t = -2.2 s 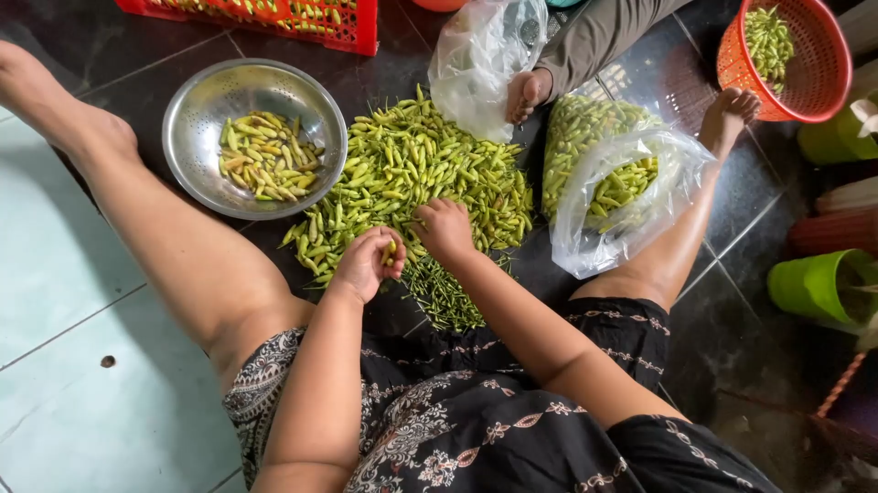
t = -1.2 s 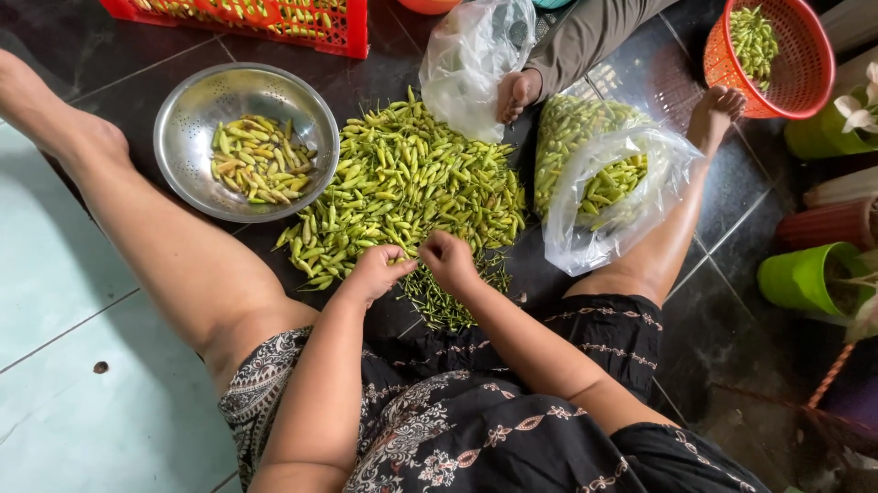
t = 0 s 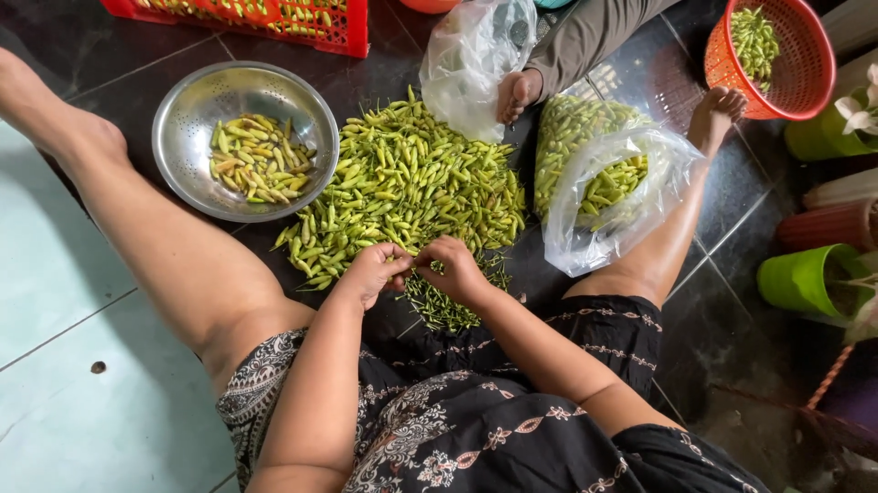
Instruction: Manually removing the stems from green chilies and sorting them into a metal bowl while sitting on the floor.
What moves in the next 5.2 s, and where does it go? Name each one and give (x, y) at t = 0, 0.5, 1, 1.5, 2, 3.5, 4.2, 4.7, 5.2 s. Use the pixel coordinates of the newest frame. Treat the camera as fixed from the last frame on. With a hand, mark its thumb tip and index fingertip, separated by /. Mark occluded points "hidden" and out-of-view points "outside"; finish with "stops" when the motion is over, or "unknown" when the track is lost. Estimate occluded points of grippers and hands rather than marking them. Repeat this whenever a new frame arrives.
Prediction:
handful of green chilies: (394, 263) (394, 264) (401, 266) (378, 251) (384, 252) (388, 266) (394, 264) (387, 265) (371, 247)
left hand: (413, 260)/(408, 261) (417, 271)/(411, 268) (417, 277)/(412, 273) (379, 232)/(385, 230) (397, 237)/(397, 233) (400, 247)/(401, 251) (413, 255)/(409, 260) (399, 244)/(398, 249) (366, 222)/(374, 226)
right hand: (415, 268)/(416, 265) (422, 269)/(425, 270) (426, 268)/(433, 276) (391, 214)/(390, 200) (405, 223)/(405, 216) (449, 189)/(450, 190) (413, 253)/(418, 253) (440, 263)/(439, 255) (409, 213)/(413, 216)

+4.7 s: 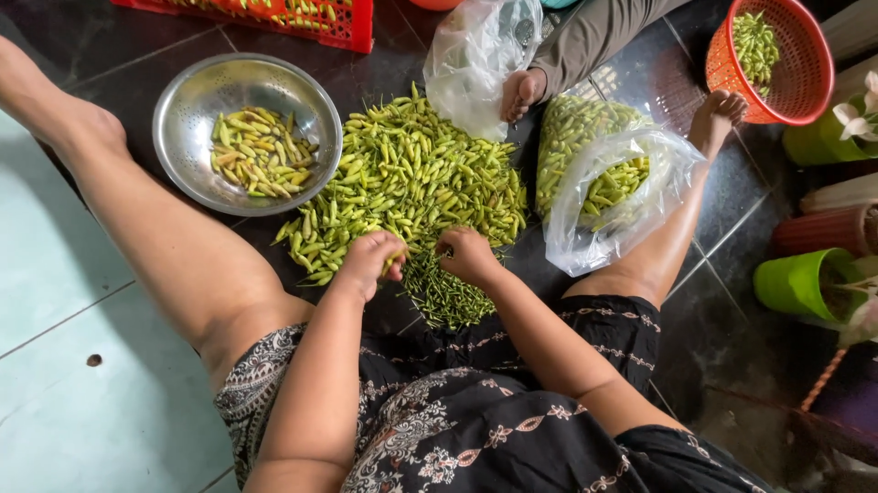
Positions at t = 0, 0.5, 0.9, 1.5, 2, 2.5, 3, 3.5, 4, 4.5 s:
handful of green chilies: (390, 260) (374, 242) (379, 242) (383, 245) (391, 251) (393, 249) (370, 244) (371, 241) (385, 250) (402, 258)
left hand: (402, 240)/(401, 244) (369, 217)/(377, 221) (376, 215)/(383, 221) (383, 221)/(384, 221) (399, 228)/(395, 230) (402, 231)/(397, 234) (371, 219)/(370, 219) (368, 215)/(373, 217) (390, 221)/(391, 226) (415, 248)/(409, 249)
right hand: (441, 260)/(441, 251) (412, 209)/(416, 212) (417, 196)/(417, 193) (421, 193)/(421, 192) (405, 235)/(407, 225) (410, 226)/(414, 231) (420, 252)/(422, 251) (402, 248)/(407, 241) (425, 225)/(426, 227) (413, 229)/(413, 233)

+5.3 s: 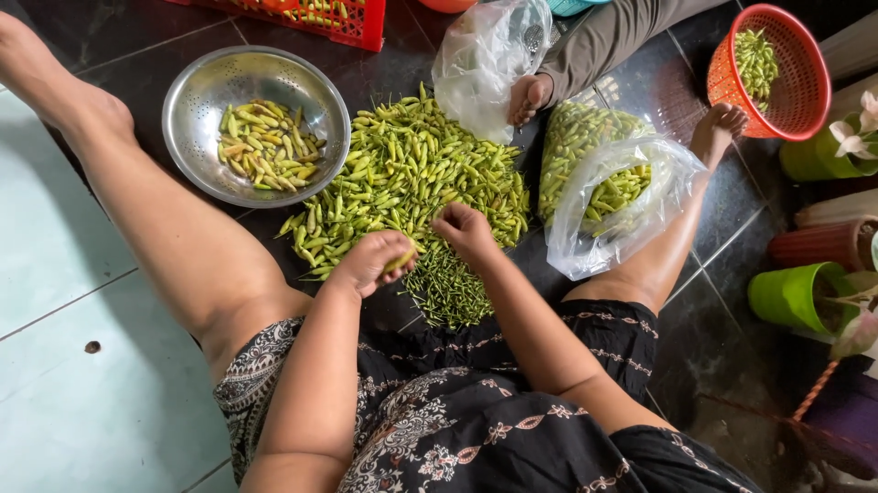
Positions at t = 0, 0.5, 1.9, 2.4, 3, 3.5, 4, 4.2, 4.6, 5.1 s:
handful of green chilies: (398, 259) (363, 237) (388, 250) (369, 240) (352, 235) (383, 248) (382, 248) (383, 248) (365, 240) (354, 235)
left hand: (406, 244)/(406, 248) (361, 211)/(370, 215) (409, 243)/(404, 242) (379, 227)/(383, 216) (349, 209)/(352, 213) (404, 233)/(397, 233) (403, 229)/(397, 236) (403, 229)/(398, 234) (375, 213)/(379, 217) (356, 206)/(366, 211)
right hand: (434, 225)/(438, 226) (400, 254)/(409, 250) (428, 221)/(435, 228) (401, 227)/(407, 223) (388, 221)/(391, 220) (407, 204)/(410, 210) (401, 219)/(408, 223) (406, 215)/(412, 222) (439, 258)/(441, 253) (391, 225)/(392, 224)

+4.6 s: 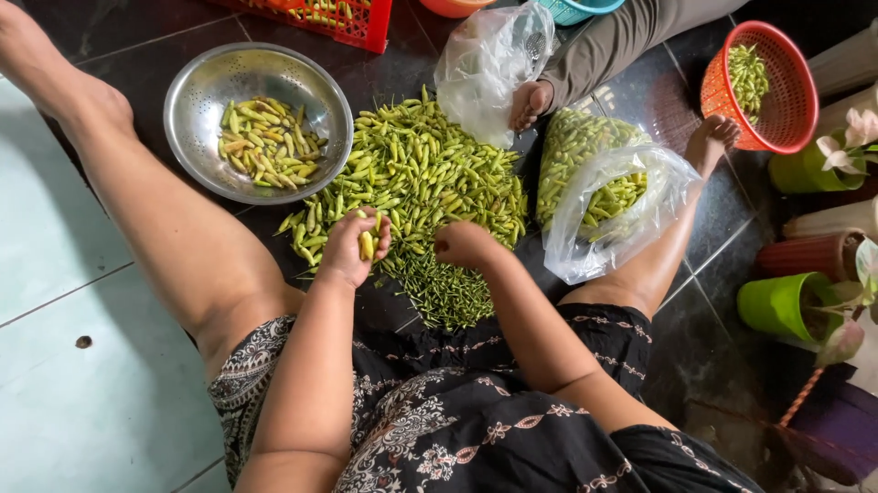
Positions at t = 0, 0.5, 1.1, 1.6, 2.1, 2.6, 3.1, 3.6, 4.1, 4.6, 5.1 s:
handful of green chilies: (368, 240) (356, 234) (374, 242) (378, 244) (377, 241) (379, 237) (367, 238) (369, 241) (391, 256) stops
left hand: (378, 212)/(382, 217) (359, 205)/(369, 210) (385, 213)/(384, 220) (391, 216)/(388, 225) (395, 223)/(389, 227) (400, 224)/(395, 230) (379, 215)/(378, 216) (382, 222)/(380, 216) (412, 246)/(405, 245) stops
right hand: (440, 259)/(442, 254) (392, 225)/(393, 224) (406, 206)/(405, 205) (405, 204)/(411, 212) (404, 210)/(410, 216) (401, 212)/(407, 219) (440, 255)/(439, 255) (411, 241)/(415, 236) (414, 238)/(418, 235) (415, 232)/(421, 240) (418, 226)/(427, 242)

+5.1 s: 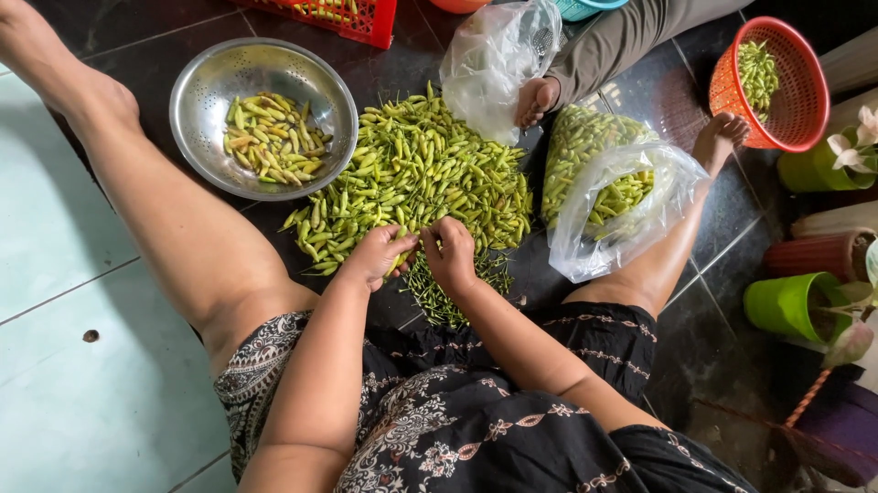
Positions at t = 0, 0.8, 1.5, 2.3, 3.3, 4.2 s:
handful of green chilies: (398, 255) (387, 247) (416, 283) (406, 270) (407, 270) (424, 311)
left hand: (418, 238)/(414, 240) (402, 227)/(404, 220) (438, 283)/(433, 279) (422, 258)/(418, 253) (412, 237)/(423, 248) (446, 286)/(443, 283)
right hand: (423, 224)/(432, 240) (473, 174)/(482, 171) (445, 289)/(447, 288) (456, 279)/(460, 267) (478, 215)/(478, 223) (469, 274)/(465, 265)

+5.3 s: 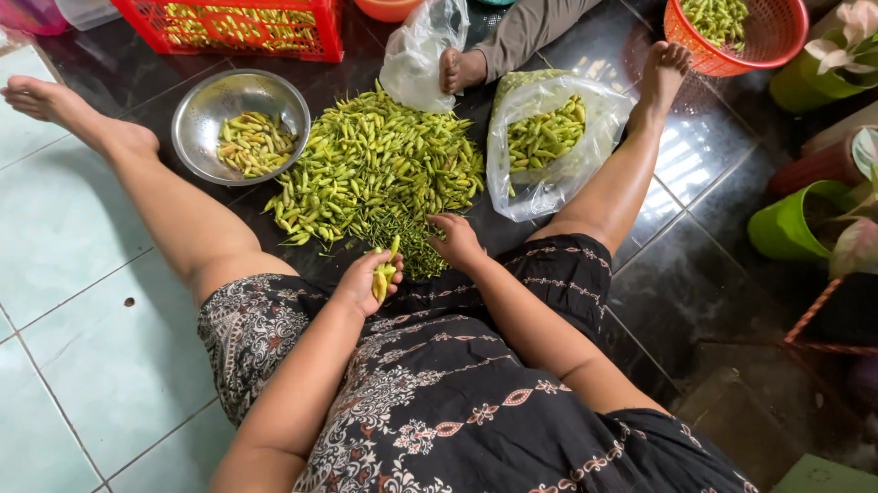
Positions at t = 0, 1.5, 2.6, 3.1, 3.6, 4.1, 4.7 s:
left hand: (391, 250)/(396, 256) (271, 254)/(269, 248) (303, 260)/(300, 266) (305, 261)/(302, 266) (308, 261)/(305, 266) (304, 258)/(301, 263) (314, 267)/(310, 269)
right hand: (431, 239)/(428, 216) (438, 260)/(441, 236) (447, 259)/(456, 242) (444, 265)/(453, 248) (441, 263)/(448, 251) (435, 274)/(446, 257) (435, 263)/(433, 257)

